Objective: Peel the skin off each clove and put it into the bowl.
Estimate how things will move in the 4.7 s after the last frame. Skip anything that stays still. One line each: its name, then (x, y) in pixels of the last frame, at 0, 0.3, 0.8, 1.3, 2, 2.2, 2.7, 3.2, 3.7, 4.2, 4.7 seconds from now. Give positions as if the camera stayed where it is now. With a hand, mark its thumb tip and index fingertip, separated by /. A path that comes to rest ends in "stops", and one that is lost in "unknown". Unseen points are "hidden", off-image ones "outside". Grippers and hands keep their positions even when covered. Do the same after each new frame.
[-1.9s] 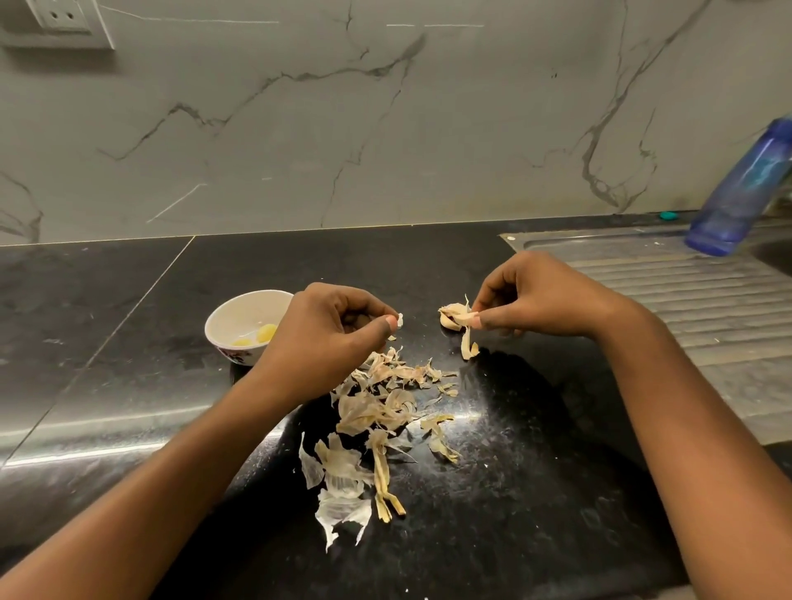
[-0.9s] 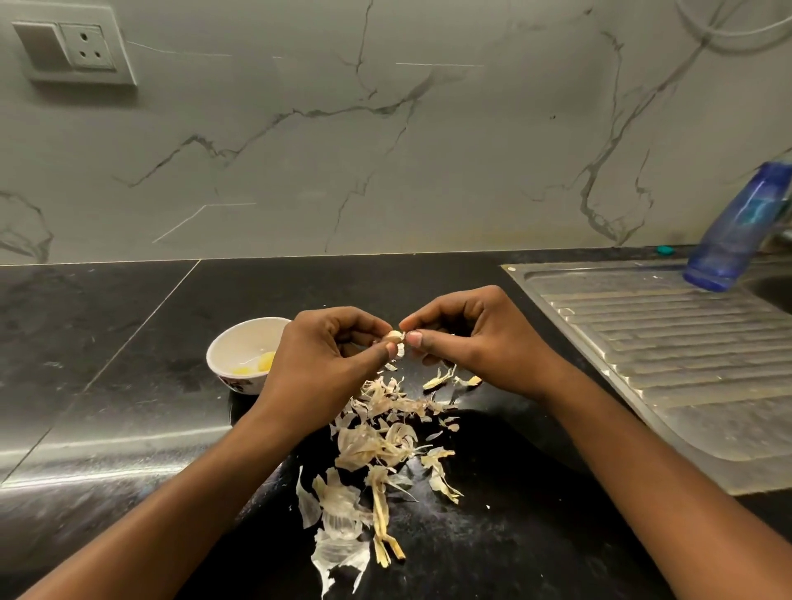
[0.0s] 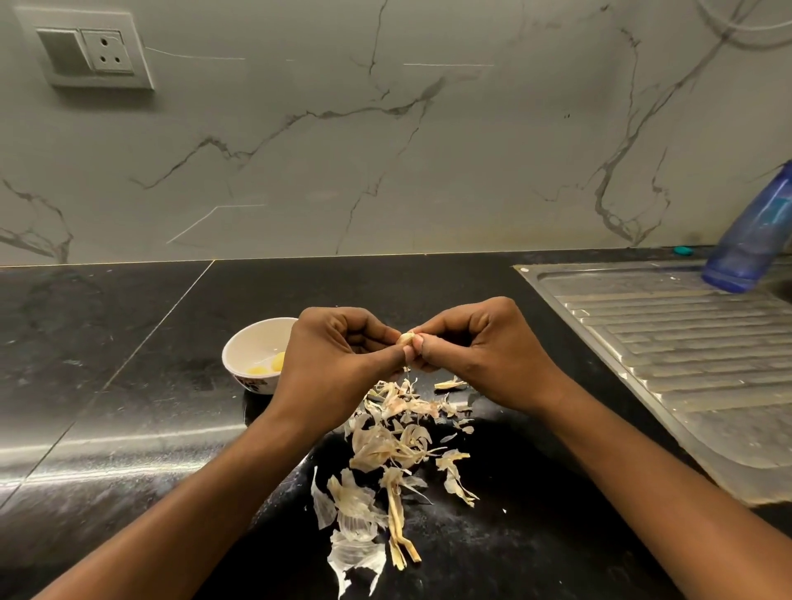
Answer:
small pale garlic clove: (408, 339) (406, 336) (402, 319) (405, 325) (412, 340) (409, 331) (406, 328) (405, 321) (397, 333) (409, 328) (411, 327)
left hand: (408, 351)/(401, 343) (406, 350)/(398, 339) (401, 338)/(400, 324) (397, 340)/(398, 319) (402, 350)/(405, 336) (403, 342)/(405, 327) (396, 340)/(404, 324) (399, 330)/(399, 323) (390, 340)/(394, 343) (383, 330)/(393, 334) (384, 333)/(384, 330)
right hand: (418, 340)/(410, 337) (410, 335)/(405, 337) (421, 325)/(416, 318) (425, 323)/(416, 320) (416, 335)/(413, 334) (425, 325)/(420, 329) (423, 326)/(426, 342) (421, 328)/(411, 312) (412, 346)/(401, 325) (426, 330)/(406, 310) (422, 340)/(404, 312)

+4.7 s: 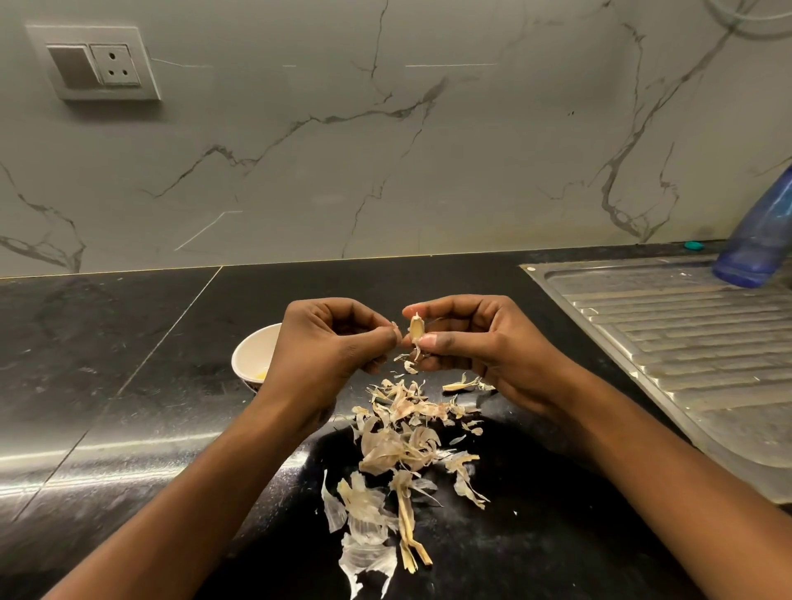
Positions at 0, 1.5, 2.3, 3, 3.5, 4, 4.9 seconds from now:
small pale garlic clove: (417, 329) (436, 306) (412, 330) (407, 331) (420, 316) (407, 329) (411, 326)
right hand: (429, 343)/(411, 315) (445, 310)/(434, 302) (420, 349)/(418, 316) (427, 333)/(408, 323) (439, 319)/(407, 301) (425, 330)/(406, 322) (424, 328)/(403, 324)

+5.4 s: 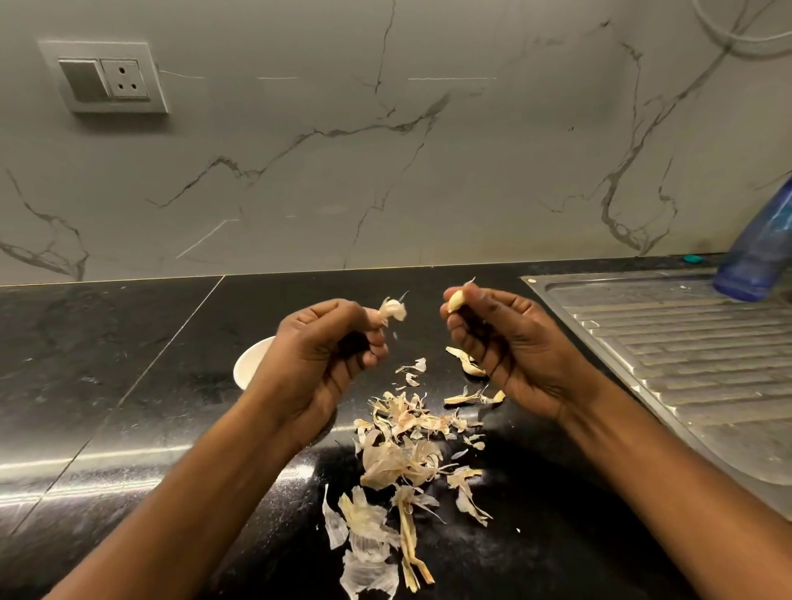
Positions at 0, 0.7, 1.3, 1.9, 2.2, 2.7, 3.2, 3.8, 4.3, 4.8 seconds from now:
small pale garlic clove: (457, 299) (431, 320) (417, 335) (410, 346) (413, 347) (438, 317) (413, 342) (413, 338) (416, 335) (425, 349)
left hand: (376, 327)/(382, 330) (405, 364)/(411, 359) (404, 348)/(409, 346) (395, 347)/(402, 355) (400, 353)/(406, 361) (386, 341)/(391, 352) (398, 346)/(403, 354) (391, 337)/(404, 348) (391, 349)/(398, 350) (406, 358)/(411, 356)
right hand: (470, 296)/(443, 295) (448, 332)/(424, 313) (435, 342)/(416, 330) (427, 349)/(409, 342) (423, 361)/(412, 338) (450, 314)/(430, 317) (429, 346)/(412, 336) (431, 341)/(409, 330) stops

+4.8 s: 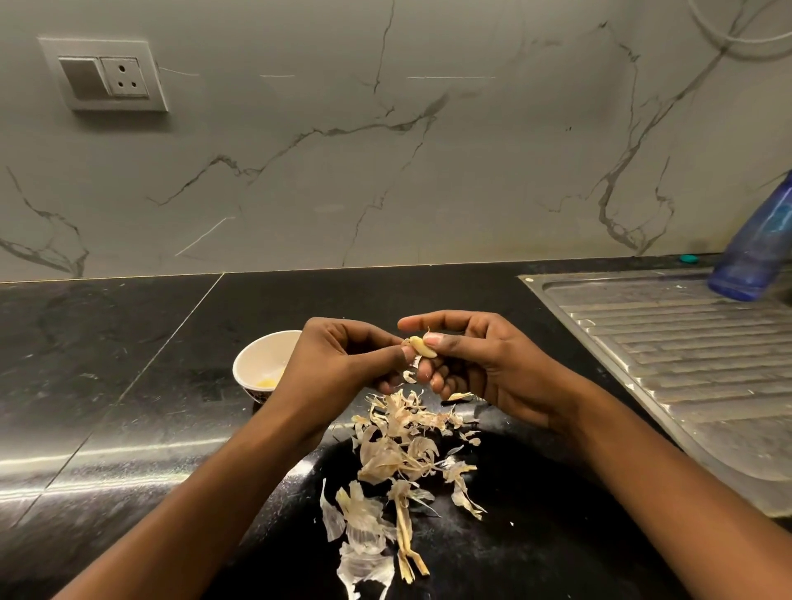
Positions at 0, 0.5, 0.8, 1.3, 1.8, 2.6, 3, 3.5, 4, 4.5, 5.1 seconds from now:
small pale garlic clove: (422, 346) (437, 314) (363, 309) (287, 374) stops
slender pointed garlic clove: (468, 366) (468, 366) (468, 366) (468, 366) (468, 366) (430, 342) (418, 351) (418, 341) (406, 333) (407, 330) (398, 329)
left hand: (403, 355)/(408, 353) (405, 370)/(409, 378) (408, 380)/(401, 404) (411, 381)/(381, 406) (417, 378)/(408, 398) (417, 374)/(414, 377) (425, 361)/(419, 372) (410, 362)/(415, 357) (399, 349)/(407, 348) (405, 347)/(409, 346) (397, 344)/(404, 345)
right hand: (431, 340)/(406, 326) (447, 316)/(427, 310) (364, 317)/(362, 304) (357, 299)/(348, 293) (485, 331)/(473, 344) (438, 333)/(415, 318) (429, 344)/(416, 340) (430, 352)/(417, 333) (421, 343)/(406, 325) (420, 340)/(404, 318) (415, 334)/(397, 320)

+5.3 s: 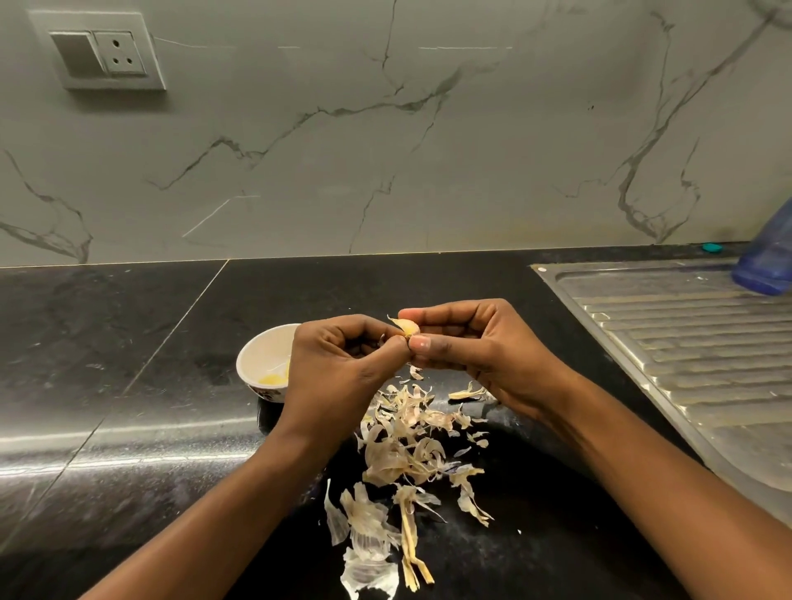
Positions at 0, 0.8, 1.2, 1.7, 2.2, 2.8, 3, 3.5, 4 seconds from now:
slender pointed garlic clove: (407, 328) (443, 298) (435, 334) (422, 350) (414, 358) (436, 313) (433, 318) (421, 340) (415, 335)
left hand: (407, 341)/(411, 343) (383, 327)/(389, 330) (411, 350)/(405, 363) (406, 350)/(411, 356) (400, 359)/(408, 369) (388, 345)/(395, 358) (393, 334)/(409, 343) (395, 348)/(407, 359) (396, 348)/(401, 354)
right hand: (422, 343)/(404, 316) (456, 290)/(436, 302) (443, 323)/(430, 316) (436, 351)/(419, 331) (427, 358)/(413, 338) (450, 319)/(436, 298) (446, 323)/(434, 303) (430, 345)/(426, 327) (430, 338)/(422, 321)

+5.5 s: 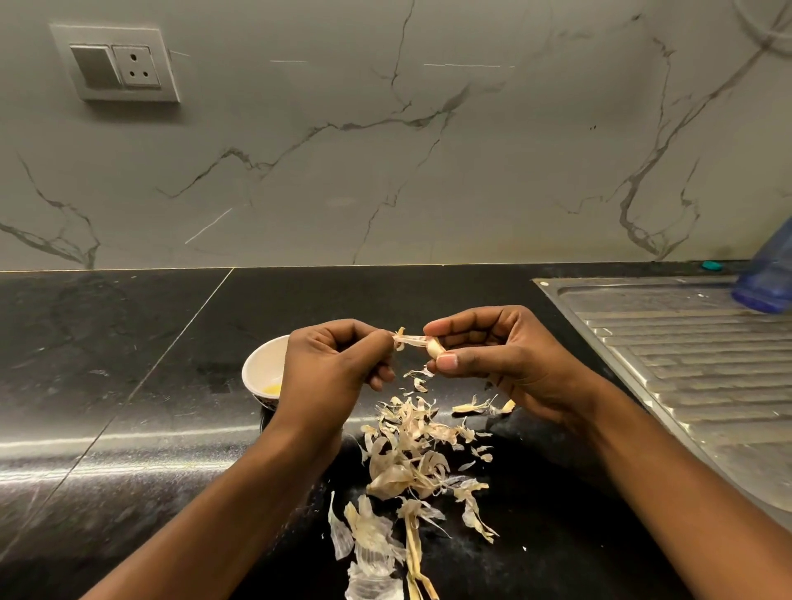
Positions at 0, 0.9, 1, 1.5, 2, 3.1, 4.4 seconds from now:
slender pointed garlic clove: (436, 349) (441, 334) (435, 342) (427, 354) (424, 353) (424, 356) (448, 327)
left hand: (383, 340)/(393, 352) (415, 335)/(412, 380) (420, 351)/(417, 378) (413, 364)/(421, 366) (408, 362)/(418, 369) (408, 364)/(418, 371) (399, 351)/(406, 360)
right hand: (447, 368)/(430, 332) (456, 347)/(435, 316) (452, 356)/(432, 325) (445, 373)/(427, 337) (440, 372)/(426, 335) (438, 363)/(421, 327) (462, 326)/(441, 300)

